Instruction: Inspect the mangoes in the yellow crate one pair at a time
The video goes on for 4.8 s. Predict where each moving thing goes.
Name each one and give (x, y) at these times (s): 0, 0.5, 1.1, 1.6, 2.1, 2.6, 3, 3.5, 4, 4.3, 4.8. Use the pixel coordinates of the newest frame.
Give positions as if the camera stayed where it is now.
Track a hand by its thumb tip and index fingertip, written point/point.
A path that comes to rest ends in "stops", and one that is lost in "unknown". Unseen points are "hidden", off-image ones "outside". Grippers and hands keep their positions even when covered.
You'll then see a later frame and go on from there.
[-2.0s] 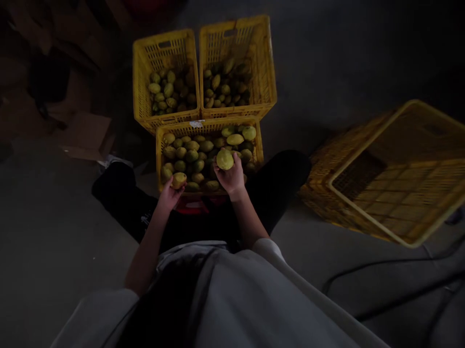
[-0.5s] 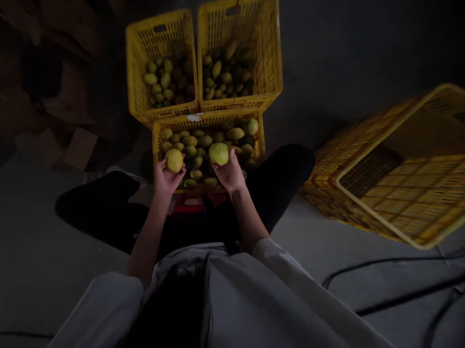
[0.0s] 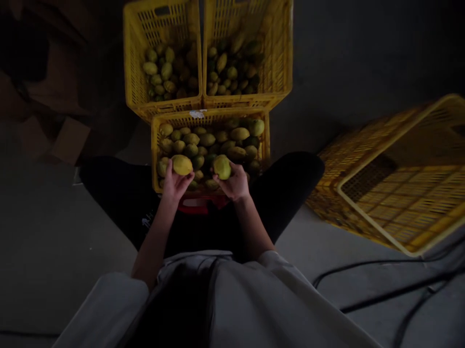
small yellow-orange mango: (182, 165) (183, 167) (178, 166) (189, 168) (183, 164) (186, 166) (187, 163) (186, 173) (193, 170) (185, 163) (186, 163)
left hand: (170, 158)/(180, 157) (173, 161)/(183, 156) (168, 161)/(175, 154) (179, 160)/(188, 156) (174, 161)/(180, 153) (175, 161)/(183, 155) (177, 161)/(186, 155) (177, 160)/(186, 155) (184, 163)/(192, 157) (177, 160)/(183, 155) (175, 158)/(186, 154)
right hand: (229, 157)/(224, 157) (228, 155)/(221, 159) (214, 165)/(217, 160) (231, 154)/(223, 152) (233, 152)/(218, 159) (232, 159)/(227, 155) (233, 155)/(227, 155) (235, 156)/(225, 158) (229, 157)/(221, 159) (237, 155)/(225, 159) (232, 157)/(224, 159)

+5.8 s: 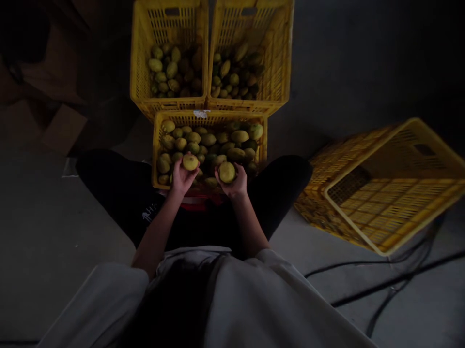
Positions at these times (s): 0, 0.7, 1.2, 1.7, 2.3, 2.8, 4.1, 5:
right hand: (233, 161)/(228, 162) (232, 157)/(229, 159) (231, 157)/(226, 158) (237, 154)/(226, 159) (237, 157)/(228, 158) (239, 154)/(227, 159) (235, 156)/(228, 159) (231, 158)/(223, 160)

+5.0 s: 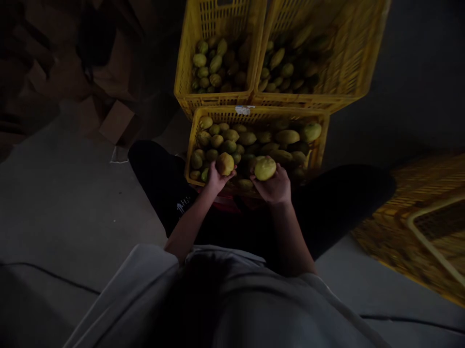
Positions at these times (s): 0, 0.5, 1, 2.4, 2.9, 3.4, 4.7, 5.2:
small yellow-orange mango: (225, 164) (226, 160) hidden (234, 15) hidden hidden hidden hidden
yellow-green mango: (264, 168) (273, 173) (272, 170) outside hidden hidden hidden hidden

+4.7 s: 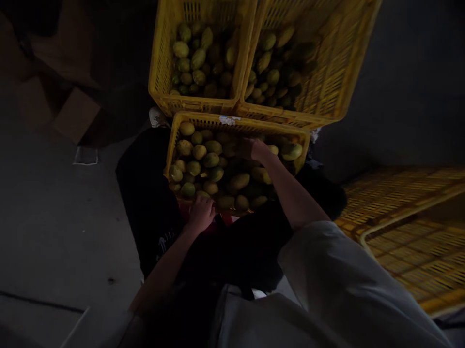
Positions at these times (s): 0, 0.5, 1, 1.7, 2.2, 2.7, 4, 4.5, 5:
plump green mango: hidden (210, 191) (210, 188) (212, 184) (203, 187) (207, 182) (203, 182) (203, 184) (209, 184)
blemished yellow mango: hidden hidden (237, 203) (249, 190) (250, 192) (253, 190) (252, 187) (244, 190) (249, 187)
left hand: (211, 207)/(213, 205) (217, 196)/(219, 192) unknown

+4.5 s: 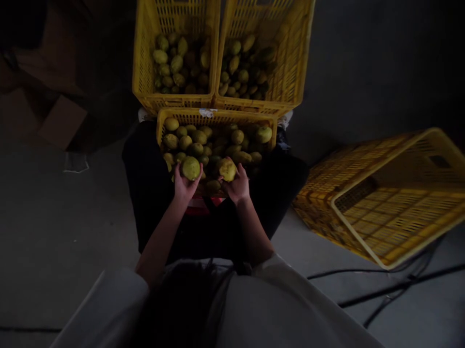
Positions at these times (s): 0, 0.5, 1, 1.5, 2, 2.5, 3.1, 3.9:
blemished yellow mango: (227, 170) (232, 167) (231, 169) (232, 170) (232, 171) (226, 171) (234, 164) (236, 166)
left hand: (180, 162)/(184, 159) (187, 163)/(192, 158) (189, 162)/(195, 159) (186, 162)/(191, 157) (177, 160)/(188, 159) stops

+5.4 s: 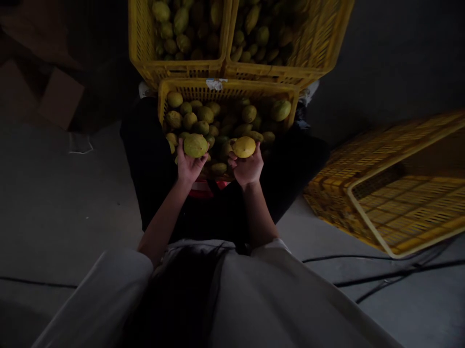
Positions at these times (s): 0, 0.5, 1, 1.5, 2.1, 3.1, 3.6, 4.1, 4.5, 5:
left hand: (181, 139)/(192, 134) (186, 140)/(196, 135) (189, 141)/(197, 135) (182, 140)/(193, 135) (193, 142)/(196, 132) (181, 139)/(194, 134) (179, 138)/(189, 135) (184, 140)/(189, 134) stops
right hand: (260, 135)/(240, 141) (260, 137)/(239, 140) (251, 138)/(238, 140) (255, 138)/(242, 139) (252, 138)/(241, 141) (254, 140)/(245, 138) (250, 142)/(240, 140) stops

